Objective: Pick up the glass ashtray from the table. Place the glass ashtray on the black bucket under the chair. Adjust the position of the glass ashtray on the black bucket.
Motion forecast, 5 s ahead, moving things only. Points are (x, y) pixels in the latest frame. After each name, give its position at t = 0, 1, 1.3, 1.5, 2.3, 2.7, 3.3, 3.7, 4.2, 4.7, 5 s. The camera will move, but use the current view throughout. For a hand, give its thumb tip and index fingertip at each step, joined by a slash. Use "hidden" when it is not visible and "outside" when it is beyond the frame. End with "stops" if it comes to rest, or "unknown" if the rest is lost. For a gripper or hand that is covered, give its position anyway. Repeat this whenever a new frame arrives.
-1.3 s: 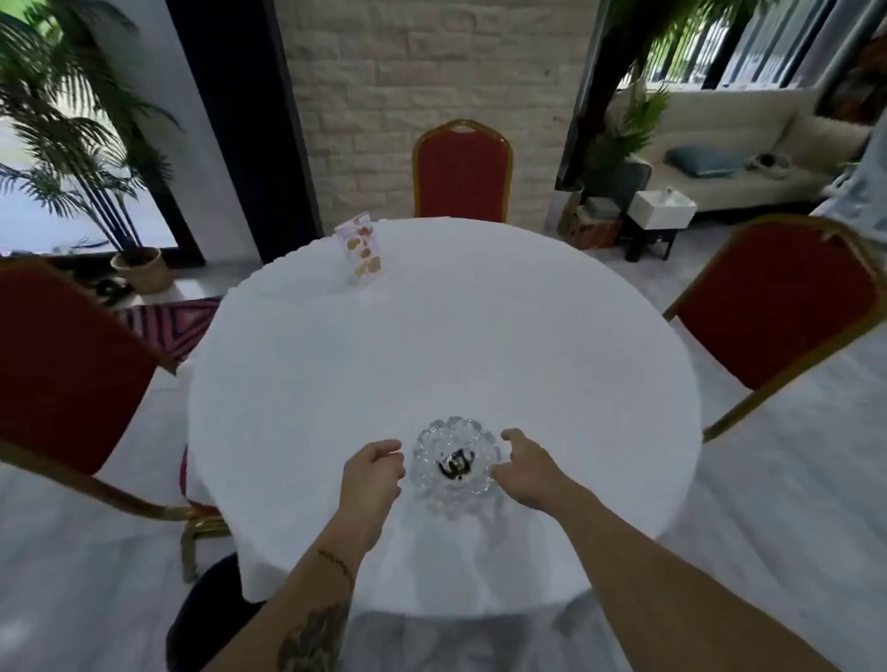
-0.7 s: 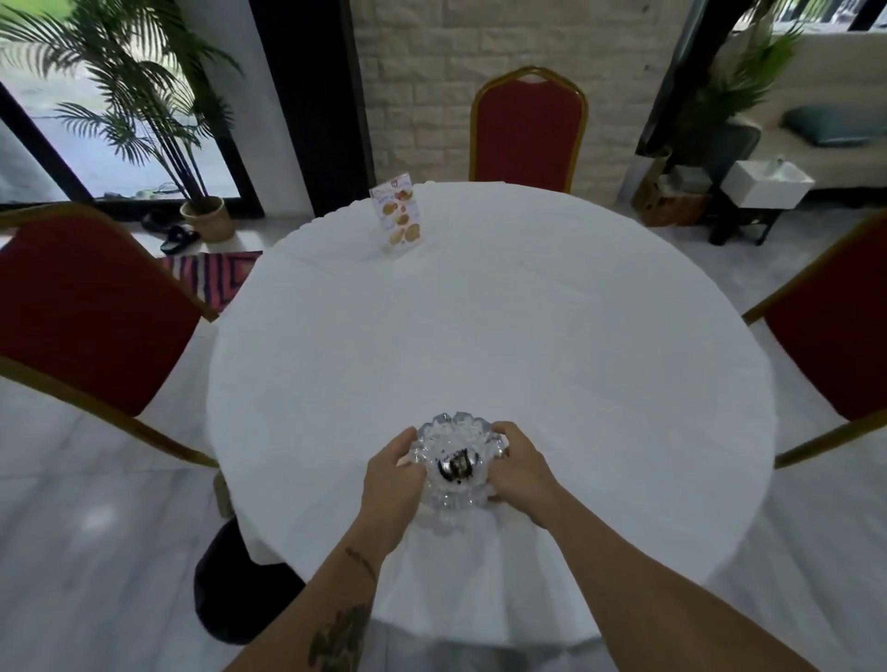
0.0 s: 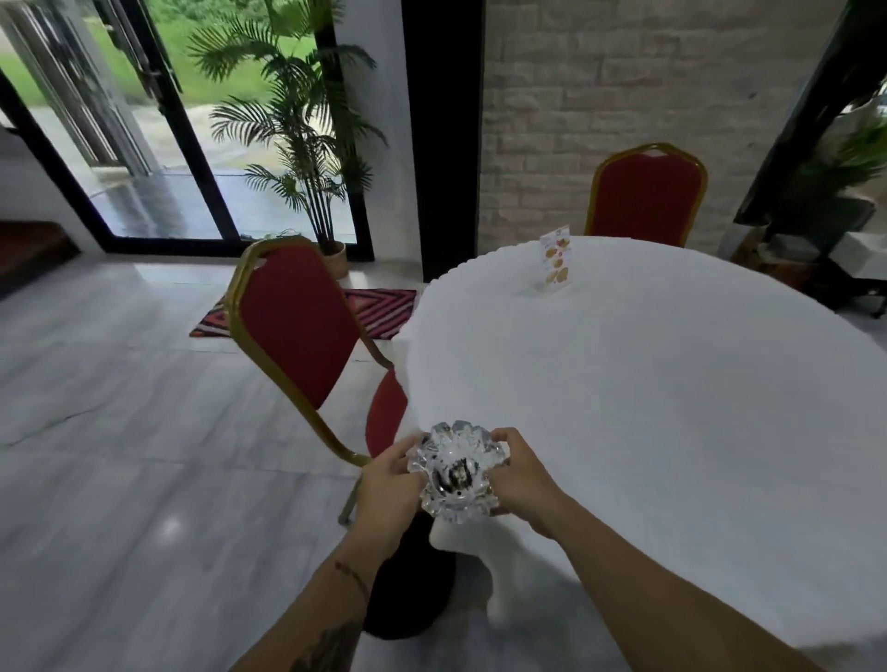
clear scalloped glass ashtray: (457, 471) (341, 536) (359, 546) (366, 550) (378, 550) (383, 559) (378, 556) stops
left hand: (430, 483)/(435, 442) (313, 535)/(314, 513) (335, 547)/(335, 529) (345, 551)/(346, 535) (356, 557)/(365, 542) (367, 571)/(371, 558) (362, 573)/(366, 558) (362, 563)/(366, 549) (356, 563)/(361, 550) (359, 567)/(365, 550) (358, 551)/(364, 538)
right hand: (491, 478)/(482, 442) (364, 531)/(355, 516) (384, 541)/(378, 519) (391, 545)/(389, 520) (403, 552)/(389, 537) (404, 568)/(392, 553) (399, 559)/(385, 542) (391, 554)/(385, 534) (386, 555)/(382, 538) (389, 557)/(384, 539) (405, 545)/(388, 523)

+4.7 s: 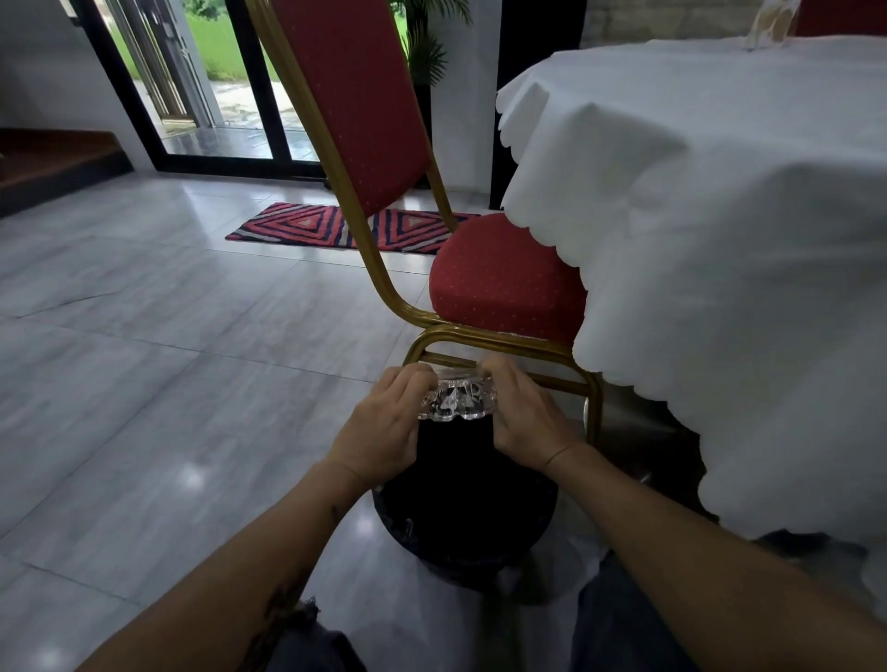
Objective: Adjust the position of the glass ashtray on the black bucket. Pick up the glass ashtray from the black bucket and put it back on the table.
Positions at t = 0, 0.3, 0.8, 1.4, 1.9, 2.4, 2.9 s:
clear scalloped glass ashtray: (456, 396) (457, 398) (450, 420) (413, 361) outside outside outside
left hand: (426, 414)/(438, 388) (424, 394)/(439, 370) (414, 401)/(425, 375) (360, 332)/(388, 308) outside outside outside
right hand: (478, 414)/(474, 377) (502, 403)/(476, 364) (493, 410)/(476, 370) (461, 352)/(447, 319) outside outside outside

